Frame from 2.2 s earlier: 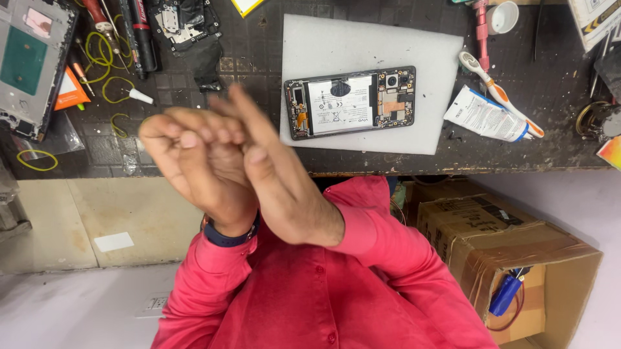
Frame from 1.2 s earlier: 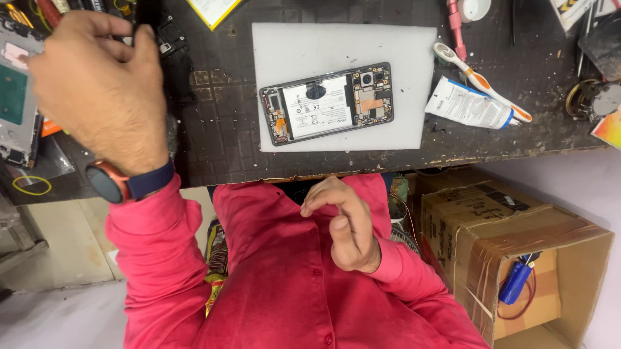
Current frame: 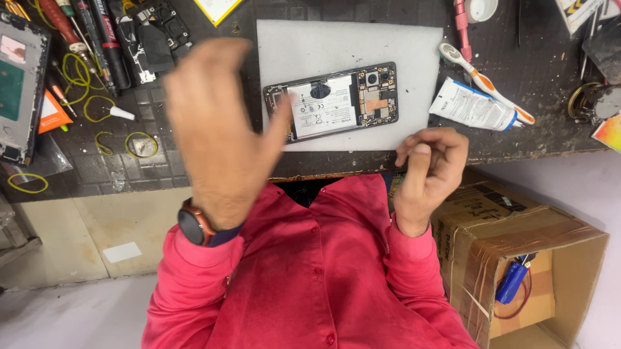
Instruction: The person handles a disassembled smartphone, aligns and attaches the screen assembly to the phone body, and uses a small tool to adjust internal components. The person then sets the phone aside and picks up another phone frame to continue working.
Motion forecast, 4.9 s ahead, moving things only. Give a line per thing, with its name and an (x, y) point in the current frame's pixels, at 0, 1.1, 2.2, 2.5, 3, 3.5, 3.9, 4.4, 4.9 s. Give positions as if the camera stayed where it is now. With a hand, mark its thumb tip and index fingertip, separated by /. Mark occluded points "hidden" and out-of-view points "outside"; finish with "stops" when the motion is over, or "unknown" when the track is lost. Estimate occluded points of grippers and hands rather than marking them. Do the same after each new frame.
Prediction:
open smartphone body with white battery: (331, 103) (313, 62) (303, 84) (305, 81) (319, 81) (355, 102) (362, 107) (357, 128) (343, 106)
left hand: (283, 103)/(239, 51) (325, 81)/(277, 45) (320, 113)/(270, 81) (320, 110)/(268, 80) (326, 108)/(286, 83) (354, 141)/(313, 114) (357, 145)/(318, 117) (365, 136)/(351, 115) (354, 111)/(344, 89)
right hand: (423, 142)/(427, 136) (415, 131)/(418, 125) (344, 98)/(324, 54) (346, 95)/(326, 51) (362, 87)/(380, 38) (388, 83)/(376, 68) (388, 88)/(381, 70) (386, 106)/(378, 94) (378, 84)/(367, 64)

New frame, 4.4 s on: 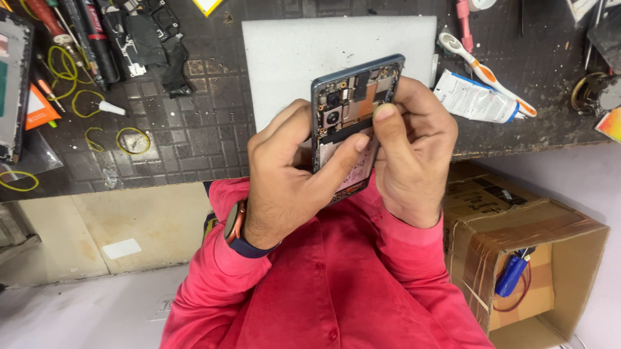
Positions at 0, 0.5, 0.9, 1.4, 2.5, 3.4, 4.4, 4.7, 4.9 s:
open smartphone body with white battery: (351, 129) (337, 107) (342, 106) (313, 97) (314, 82) (299, 83) stops
left hand: (360, 138)/(345, 116) (348, 112)/(337, 89) (351, 116)/(338, 91) (328, 97)/(312, 75) (319, 70)/(273, 30) (317, 75)/(304, 37) (319, 88)/(308, 39) (320, 87)/(306, 40) (331, 130)/(293, 78)
right hand: (381, 105)/(373, 93) (373, 82)/(361, 61) (374, 78)/(364, 69) (357, 144)/(354, 126) (337, 127)/(339, 99) (332, 132)/(335, 102) (335, 47)/(304, 10) (345, 50)/(312, 4) (357, 54)/outside

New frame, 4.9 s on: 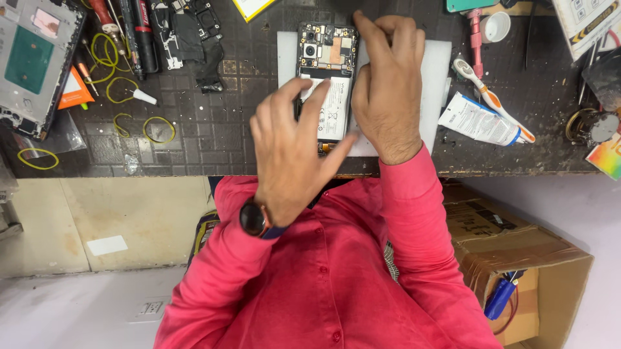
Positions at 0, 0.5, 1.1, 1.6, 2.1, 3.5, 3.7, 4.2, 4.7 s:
open smartphone body with white battery: (324, 87) (319, 101) (319, 99) (315, 100) (317, 100) (306, 105) stops
phone screen assembly with gray and green back: (29, 58) (29, 58) (29, 58) (29, 58) (29, 58) (29, 58) (35, 60) (18, 46) (56, 89)
left hand: (349, 135)/(323, 83) (348, 172)/(301, 92) (346, 172)/(304, 101) (350, 176)/(303, 97) (355, 153)/(288, 59) (75, 94)/outside (81, 95)/(3, 40) (67, 81)/(1, 32) (13, 106)/outside
right hand: (379, 69)/(362, 19) (376, 71)/(343, 33) (354, 73)/(322, 38) (348, 79)/(318, 64) (361, 82)/(323, 63) (368, 76)/(340, 61) (368, 72)/(341, 57) (366, 69)/(342, 60) (359, 76)/(362, 63)

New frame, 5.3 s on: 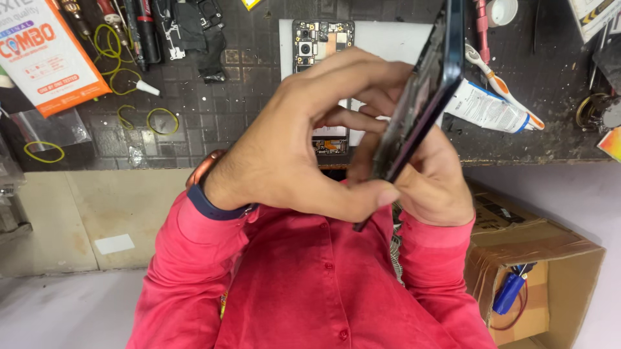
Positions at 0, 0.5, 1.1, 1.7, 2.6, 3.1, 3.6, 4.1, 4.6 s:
open smartphone body with white battery: (322, 68) (333, 82) (334, 72) stops
phone screen assembly with gray and green back: (419, 102) (434, 65) (413, 83) (391, 69) (389, 73) stops
left hand: (376, 189)/(402, 70) (332, 158)/(318, 82) (331, 144)/(313, 80) (330, 149)/(332, 132) (318, 151)/(341, 134) (321, 152)/(340, 132) stops
right hand: (400, 170)/(385, 102) (420, 117)/(432, 97) (404, 118)/(416, 99) (392, 109)/(403, 92) (371, 131)/(421, 78) (360, 153)/(423, 82) (370, 150)/(420, 87) (401, 114)/(416, 83) (406, 107)/(416, 78)

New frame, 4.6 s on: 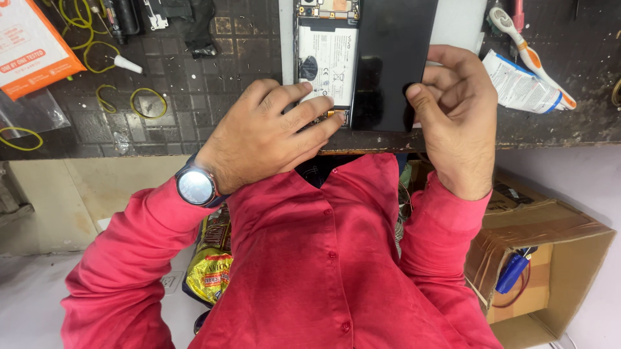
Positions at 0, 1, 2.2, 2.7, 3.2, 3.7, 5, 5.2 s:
right hand: (411, 86)/(424, 52) (410, 84)/(425, 53) (410, 84)/(428, 53) (407, 84)/(427, 53) (410, 84)/(431, 59) (409, 85)/(429, 58) (410, 83)/(438, 67) (412, 88)/(441, 65)

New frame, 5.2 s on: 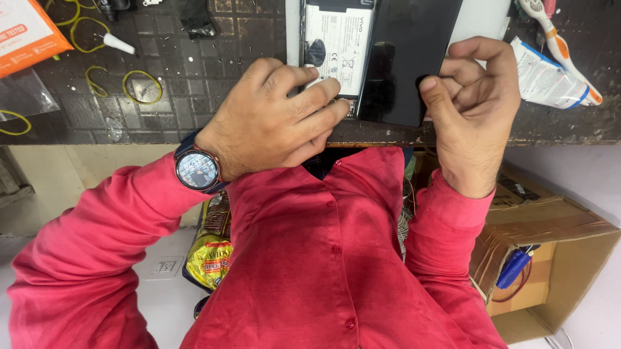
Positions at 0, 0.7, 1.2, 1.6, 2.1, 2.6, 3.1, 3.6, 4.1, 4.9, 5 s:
open smartphone body with white battery: (336, 33) (336, 33) (336, 33) (336, 33) (336, 33) (336, 33) (336, 33) (339, 38) (350, 42) (384, 49) (380, 47)
phone screen assembly with gray and green back: (408, 39) (504, 79) (517, 125) (515, 131) (505, 147) (512, 133) (495, 65) (489, 67) (491, 66) (463, 55) (460, 54)
left hand: (326, 125)/(338, 103) (397, 212)/(391, 165) (423, 255)/(406, 220) (407, 233)/(410, 209) (402, 235)/(399, 214) (386, 191)/(372, 172) (364, 83)/(274, 5) (360, 84)/(286, 29) (372, 89)/(331, 45) (386, 127)/(372, 29) (385, 117)/(370, 30)
right hand: (427, 79)/(460, 55) (498, 140)/(451, 75) (498, 162)/(445, 113) (482, 187)/(461, 100) (478, 201)/(448, 111) (475, 211)/(465, 89) (451, 127)/(468, 48) (453, 124)/(462, 45) (457, 124)/(461, 45) (434, 108)/(445, 38) (431, 109)/(443, 37)

